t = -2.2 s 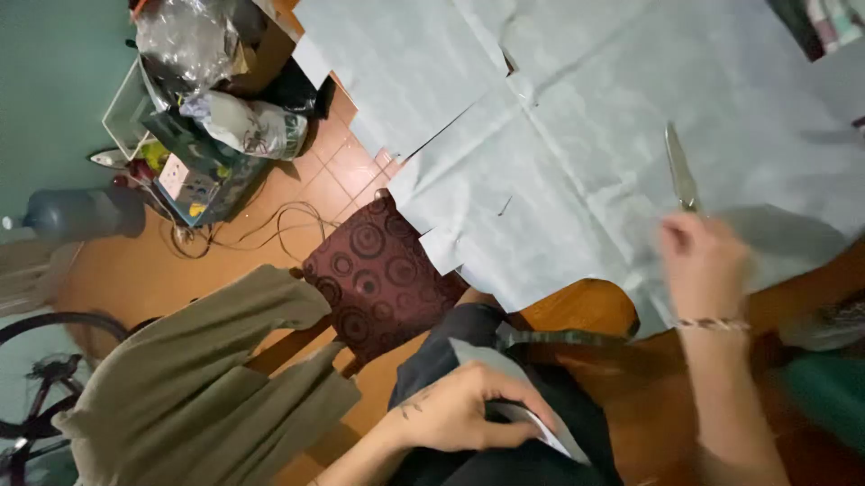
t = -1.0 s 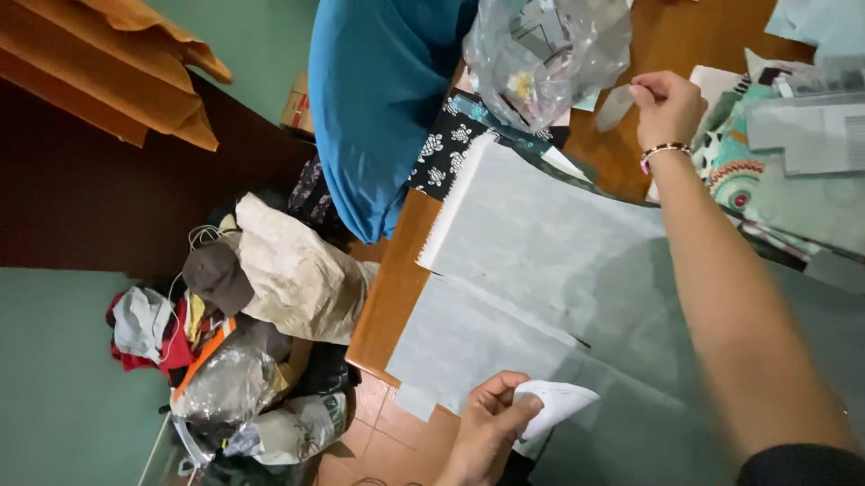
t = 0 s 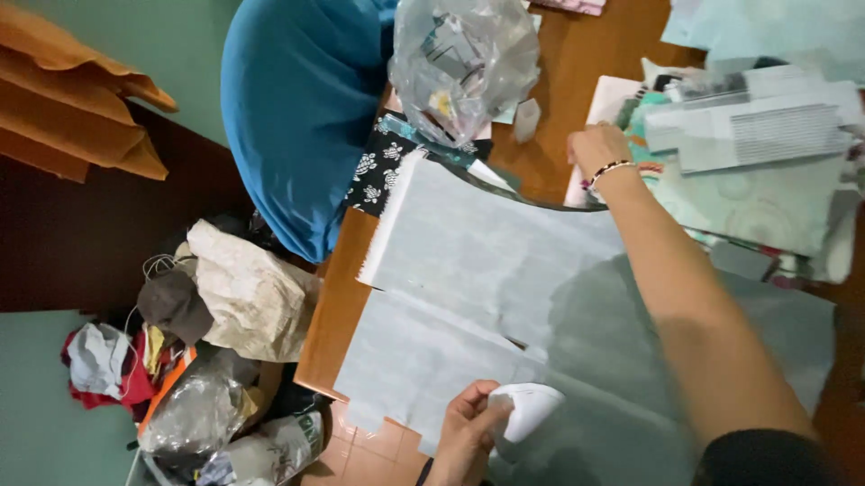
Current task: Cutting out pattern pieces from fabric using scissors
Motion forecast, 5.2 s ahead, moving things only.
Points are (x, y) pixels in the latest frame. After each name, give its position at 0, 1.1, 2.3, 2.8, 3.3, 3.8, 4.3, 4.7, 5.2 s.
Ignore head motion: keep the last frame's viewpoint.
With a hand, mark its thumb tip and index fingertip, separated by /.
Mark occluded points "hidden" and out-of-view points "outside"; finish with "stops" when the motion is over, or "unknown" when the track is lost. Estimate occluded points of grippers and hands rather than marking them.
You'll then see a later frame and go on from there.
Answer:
metal scissors: hidden hidden hidden (720, 370) (706, 373) (712, 409) (606, 484) (472, 435) (478, 361)
white oval paper pattern: (528, 408) (437, 320) (439, 318) (452, 328) (530, 374) (548, 367) (542, 394) (440, 395) (416, 376)
small gray fabric piece: hidden hidden hidden hidden hidden hidden (576, 388) (470, 384) (424, 383)
left hand: (506, 394)/(500, 396) (425, 311)/(420, 308) (429, 309)/(428, 304) (442, 321)/(438, 308) (479, 412)/(477, 388) (553, 351)/(536, 309) (524, 386)/(520, 376) (430, 381)/(444, 370) (398, 380)/(398, 365)
right hand: (575, 158)/(574, 158) (585, 157)/(586, 163) (560, 108)/(554, 112) (656, 265)/(662, 276) (725, 390)/(727, 381) (720, 403)/(740, 403) (560, 444)/(573, 453) (459, 395)/(484, 411) (497, 370)/(502, 370)

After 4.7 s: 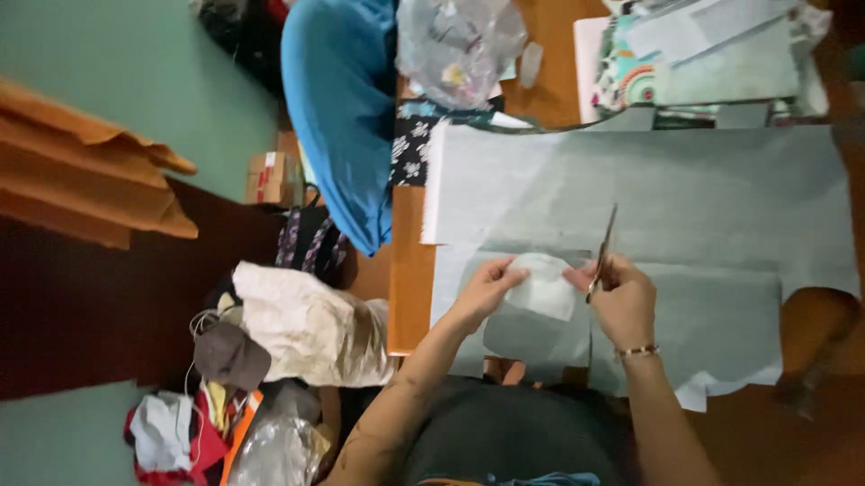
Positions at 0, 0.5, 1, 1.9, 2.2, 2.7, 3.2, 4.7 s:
metal scissors: (600, 263) (557, 269) (550, 268) (550, 268) (550, 268) (550, 268) (550, 268) (562, 278)
white oval paper pattern: (543, 285) (500, 314) (502, 309) (508, 291) (506, 288) (513, 284) (508, 287) (484, 200)
small gray fabric piece: (568, 263) (509, 317) (509, 317) (513, 306) (510, 302) (517, 296) (512, 290) (502, 168)
left hand: (532, 273)/(536, 270) (487, 318)/(478, 315) (503, 320)/(490, 315) (501, 317)/(477, 284) (504, 315)/(491, 298) (508, 322)/(505, 311) (499, 270)/(486, 272) (486, 195)/(478, 202)
right hand: (562, 274)/(588, 281) (571, 285)/(575, 285) (539, 358)/(534, 343) (548, 334)/(537, 332) (507, 308)/(511, 302) (492, 309)/(501, 298) (558, 156)/(558, 155) (574, 300)/(575, 288)

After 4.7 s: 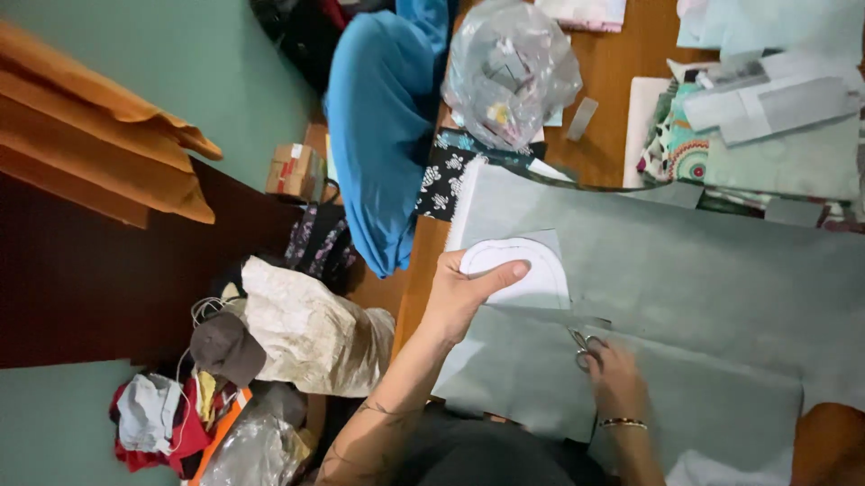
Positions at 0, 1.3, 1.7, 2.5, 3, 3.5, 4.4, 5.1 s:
metal scissors: (578, 340) outside outside outside outside outside outside outside
white oval paper pattern: (520, 274) (524, 471) (519, 480) (514, 473) (515, 459) (510, 455) (514, 471) outside
small gray fabric piece: (546, 244) (580, 430) (570, 435) (571, 432) (567, 414) (549, 409) (548, 425) (545, 424)
left hand: (524, 270)/(513, 275) (531, 476)/(529, 456) (525, 479)/(513, 476) (521, 471)/(499, 479) (521, 456)/(517, 444) (516, 456)/(515, 435) (519, 462)/(524, 442) (560, 480)/(517, 483)
right hand: (586, 361)/(589, 347) outside outside outside outside outside outside outside

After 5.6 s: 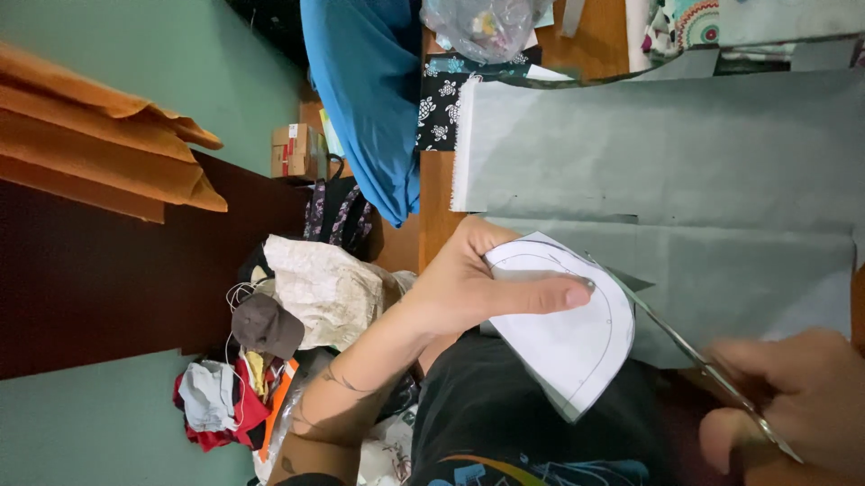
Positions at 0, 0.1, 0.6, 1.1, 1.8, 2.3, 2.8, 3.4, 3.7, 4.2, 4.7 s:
metal scissors: (700, 362) (702, 362) (706, 370) (696, 367) (702, 366) (704, 363) (688, 363) (700, 367) (717, 363) (715, 350) (697, 234)
white oval paper pattern: (565, 321) (564, 322) (573, 318) (605, 330) (601, 316) (605, 308) (616, 322) (607, 310) (613, 305) (606, 287) (501, 285)
small gray fabric piece: (546, 242) (545, 241) (567, 238) (610, 251) (617, 240) (631, 238) hidden hidden hidden hidden hidden
left hand: (577, 300)/(518, 318) (575, 302)/(553, 315) (591, 283)/(597, 282) (642, 301)/(642, 299) (643, 290)/(635, 297) (632, 272)/(631, 268) (655, 288)/(665, 273) (663, 280)/(669, 275) (682, 276)/(666, 284) (672, 262)/(646, 268) (550, 258)/(538, 257)
right hand: (686, 452)/(719, 416) (691, 444)/(736, 416) (700, 459)/(758, 420) (682, 451)/(722, 407) (684, 446)/(739, 419) (687, 444)/(749, 418) (680, 449)/(717, 417) (681, 447)/(743, 428) (700, 457)/(752, 424) (684, 409)/(738, 396) (636, 262)/(654, 280)

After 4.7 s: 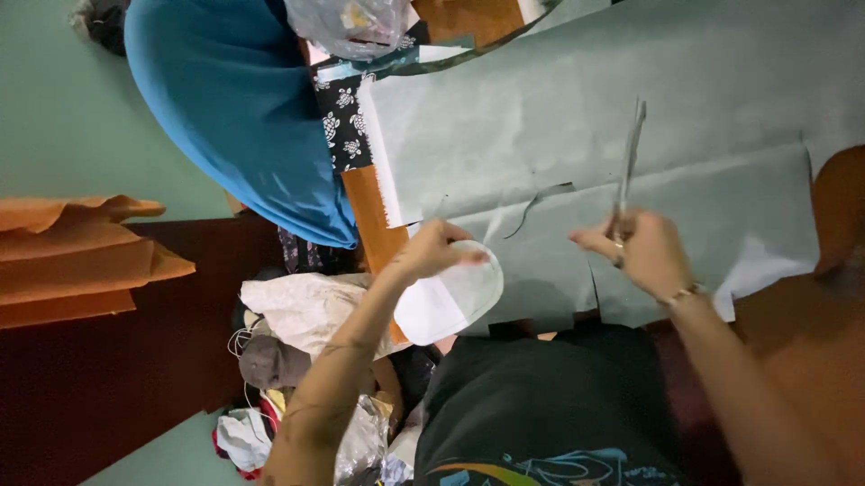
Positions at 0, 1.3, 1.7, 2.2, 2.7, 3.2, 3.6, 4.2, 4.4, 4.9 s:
metal scissors: (624, 196) (695, 184) (630, 190) (633, 184) (624, 177) stops
white oval paper pattern: (450, 293) (467, 260) (472, 254) (472, 271) (497, 274) (499, 238) (571, 193) (705, 119) (734, 108) (734, 108)
small gray fabric piece: hidden hidden hidden hidden hidden hidden (570, 189) (595, 130) (639, 104) outside
thin gray fabric scrap: (535, 203) (367, 28) hidden hidden hidden hidden hidden hidden hidden hidden
left hand: (487, 257)/(478, 256) (377, 31)/(376, 16) (492, 251)/(463, 222) (493, 233)/(487, 229) (505, 230)/(509, 222) (484, 193)/(484, 190) (571, 145)/(566, 142) (573, 115)/(575, 113) (623, 85)/(631, 80) (566, 76)/(556, 64)
right hand: (574, 237)/(598, 248) (659, 213)/(667, 240) (619, 217)/(644, 220) (647, 210)/(658, 210) (513, 231)/(523, 227) (586, 225)/(584, 218) (590, 158)/(602, 143) (767, 53)/(776, 52) (728, 42)/outside outside

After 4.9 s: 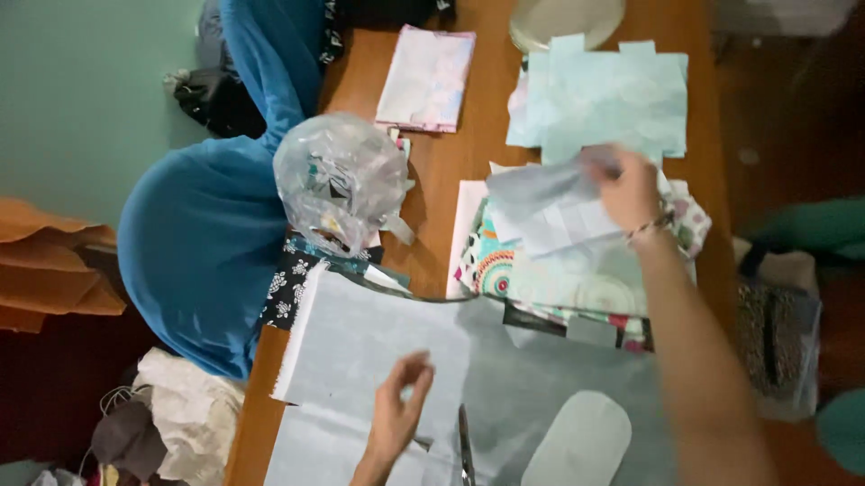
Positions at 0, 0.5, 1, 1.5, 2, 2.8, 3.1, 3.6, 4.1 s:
metal scissors: (466, 459) (466, 459) (466, 459) (472, 454) outside outside outside outside outside
white oval paper pattern: (578, 446) (578, 446) (578, 446) (578, 446) (578, 446) (589, 348) (613, 305) (613, 305) hidden
small gray fabric piece: (547, 192) (593, 110) hidden hidden hidden hidden hidden hidden hidden
large gray fabric sheet: (480, 398) (480, 398) (480, 398) (480, 398) (480, 398) (480, 398) (480, 398) (468, 406) (463, 410)
right hand: (590, 166)/(583, 159) (642, 102)/(684, 74) (549, 441)/(555, 439) (479, 485)/(488, 483) outside outside outside outside outside

